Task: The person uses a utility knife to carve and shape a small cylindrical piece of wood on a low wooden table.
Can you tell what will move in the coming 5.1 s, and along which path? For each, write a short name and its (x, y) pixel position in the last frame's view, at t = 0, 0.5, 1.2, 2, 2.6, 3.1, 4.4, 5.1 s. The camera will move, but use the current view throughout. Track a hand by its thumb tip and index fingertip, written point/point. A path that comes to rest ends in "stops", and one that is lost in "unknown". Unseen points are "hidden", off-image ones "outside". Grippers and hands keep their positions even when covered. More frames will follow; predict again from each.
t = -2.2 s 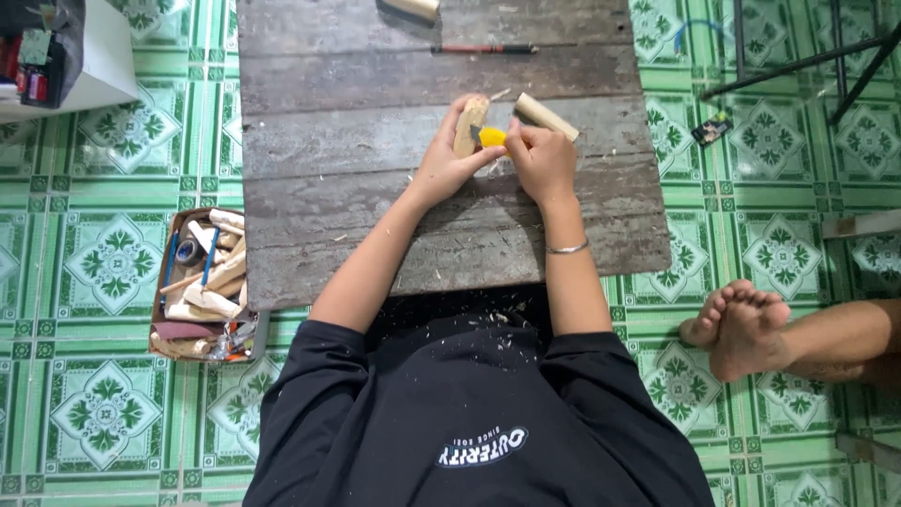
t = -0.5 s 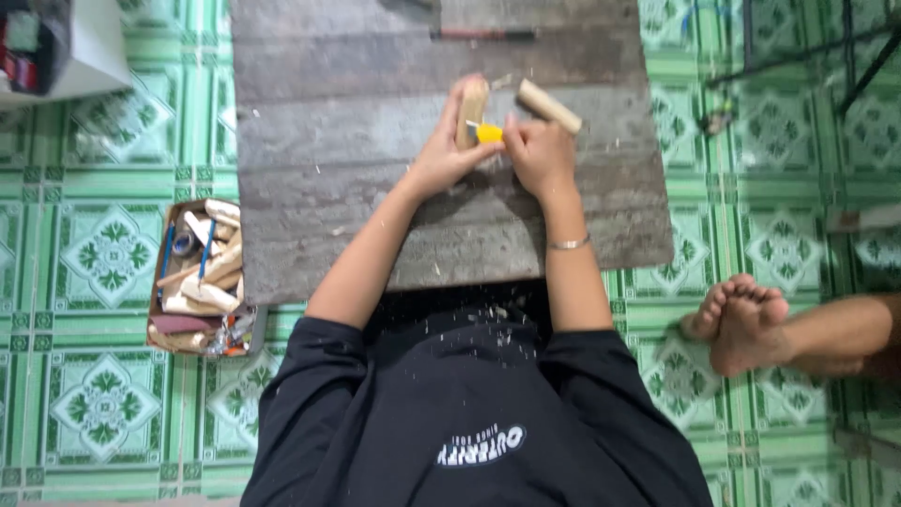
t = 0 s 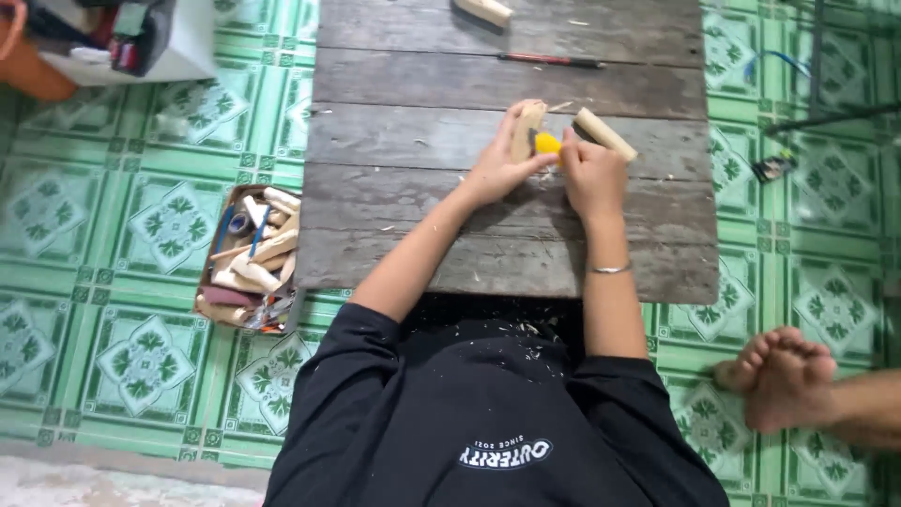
yellow utility knife: (549, 144) (552, 139) (551, 141) (554, 137) (541, 156) stops
left hand: (554, 161)/(535, 101) (557, 156)/(540, 105) (555, 158)/(543, 104) (555, 153)/(540, 101) (554, 172)/(533, 89) (550, 182)/(535, 93) stops

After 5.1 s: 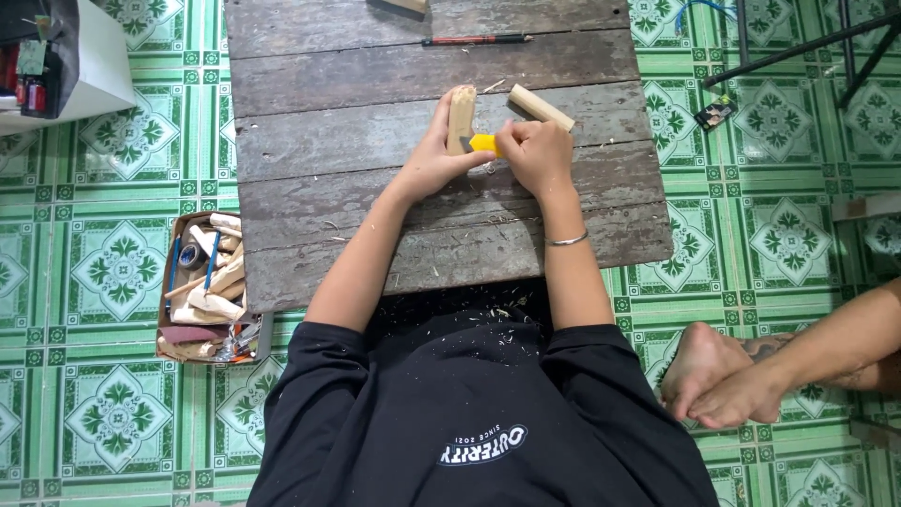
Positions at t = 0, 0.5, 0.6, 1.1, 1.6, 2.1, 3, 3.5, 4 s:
left hand: (491, 158)/(462, 87) (489, 161)/(465, 88) (488, 159)/(463, 87) (489, 149)/(464, 93) (490, 156)/(463, 89) (494, 150)/(466, 88) (493, 158)/(472, 87) (491, 159)/(478, 92) (495, 150)/(481, 84)

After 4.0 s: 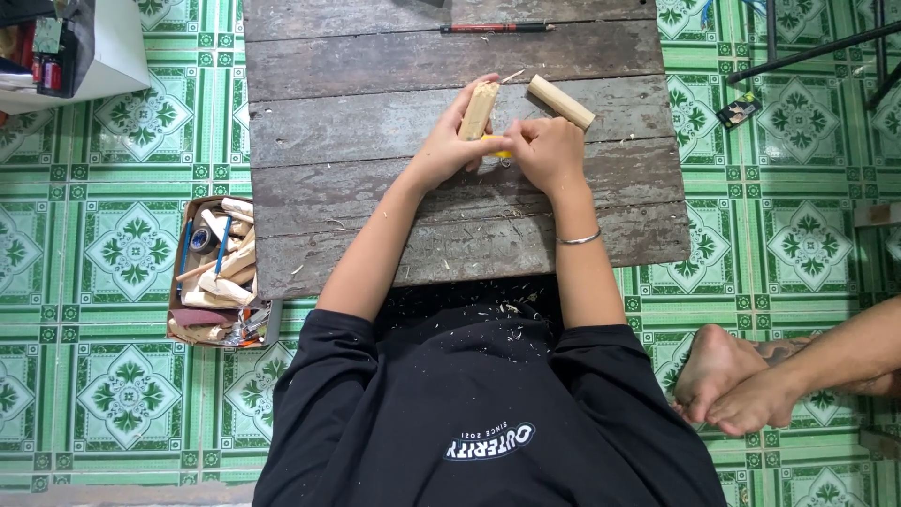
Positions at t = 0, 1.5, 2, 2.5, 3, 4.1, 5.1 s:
yellow utility knife: (498, 145) (497, 134) (496, 137) (497, 134) (503, 122) (498, 138) (503, 120)
right hand: (512, 127)/(522, 142) (524, 117)/(524, 145) (523, 118)/(526, 143) (526, 116)/(528, 142) (532, 110)/(529, 138) (522, 121)/(525, 142) (532, 111)/(527, 136)

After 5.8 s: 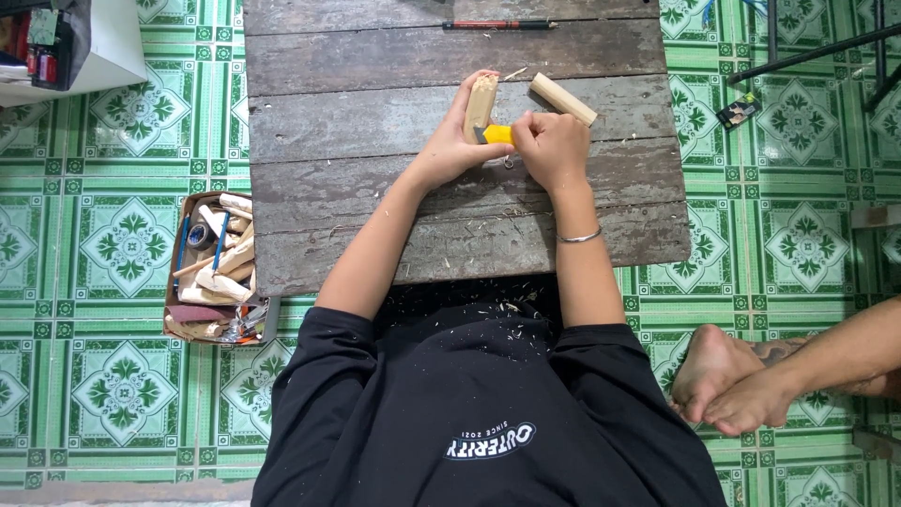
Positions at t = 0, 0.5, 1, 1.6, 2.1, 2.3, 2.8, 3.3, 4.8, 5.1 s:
partly carved pale wood piece: (480, 108) (480, 108) (464, 96) (469, 82) (484, 118) (481, 117) stops
yellow utility knife: (498, 134) (505, 119) (537, 94) (522, 94) (506, 124) (501, 123) (500, 124) (502, 117) stops
left hand: (507, 152)/(491, 71) (512, 140)/(489, 74) (458, 77)/(474, 61) (472, 96)/(462, 62) (486, 143)/(494, 79) (503, 141)/(488, 84) (508, 144)/(495, 92) (508, 135)/(493, 93) stops
right hand: (526, 117)/(527, 141) (534, 106)/(529, 136) (537, 96)/(544, 126) (515, 100)/(522, 98) (527, 105)/(528, 132) (524, 105)/(526, 132) (526, 108)/(527, 133) (530, 106)/(529, 132) (531, 100)/(528, 128) (532, 98)/(526, 125)

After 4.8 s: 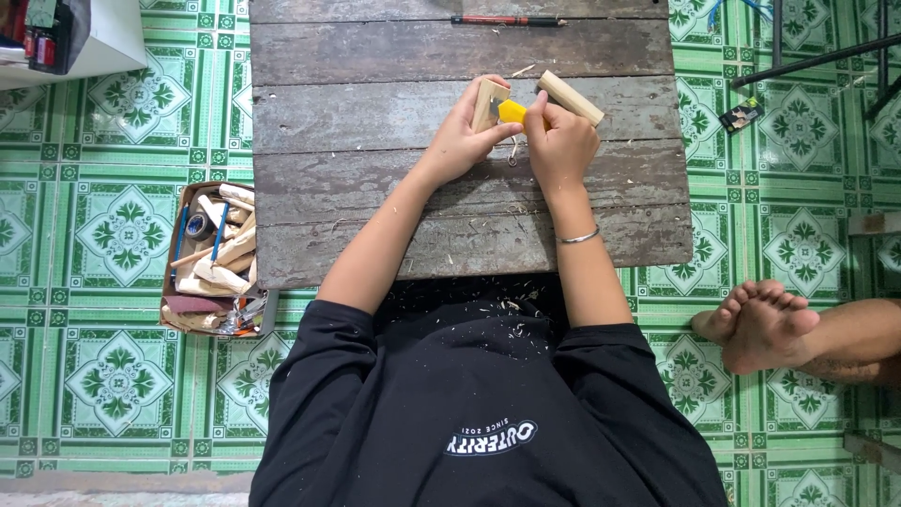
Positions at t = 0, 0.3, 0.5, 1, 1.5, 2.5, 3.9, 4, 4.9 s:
partly carved pale wood piece: (489, 108) (488, 108) (489, 107) (485, 106) (493, 113) (489, 107) (463, 100) (465, 101) (472, 104)
yellow utility knife: (512, 111) (512, 110) (513, 108) (530, 98) (516, 115) (514, 104) (494, 101) (508, 97) (502, 122)
left hand: (516, 131)/(505, 85) (519, 129)/(505, 87) (518, 127)/(504, 84) (521, 127)/(495, 69) (521, 136)/(510, 86) (519, 125)/(505, 80) (494, 104)/(486, 79) (494, 100)/(483, 77) (496, 121)/(492, 75)
right hand: (540, 98)/(535, 126) (541, 96)/(533, 123) (540, 94)/(535, 122) (555, 84)/(543, 127) (543, 99)/(539, 127) (541, 92)/(526, 128) (491, 114)/(501, 82) (503, 104)/(515, 72) (498, 131)/(504, 109)

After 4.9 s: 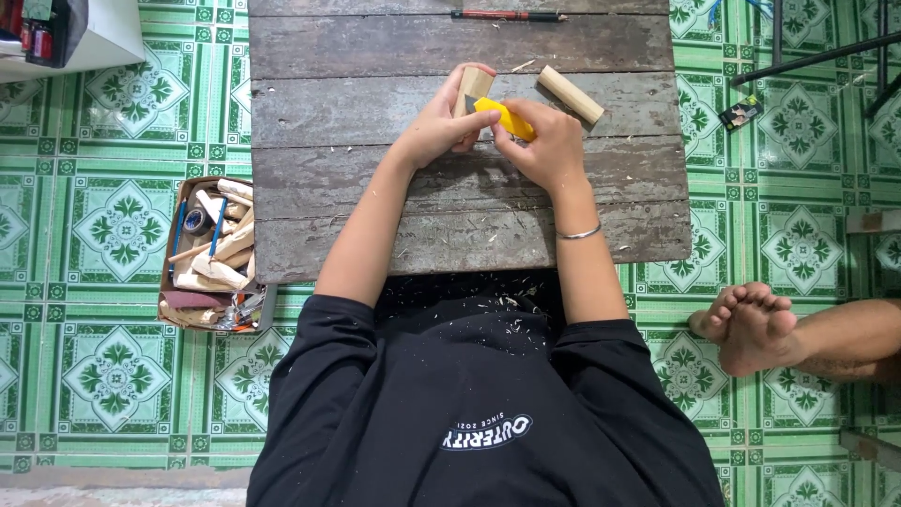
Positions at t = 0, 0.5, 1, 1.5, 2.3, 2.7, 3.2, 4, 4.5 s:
left hand: (496, 116)/(493, 69) (495, 112)/(491, 69) (499, 97)/(491, 68) (501, 106)/(489, 74) (500, 118)/(487, 52) (503, 108)/(488, 69) (432, 61)/(486, 58) (450, 64)/(496, 56) (454, 63)/(485, 54)

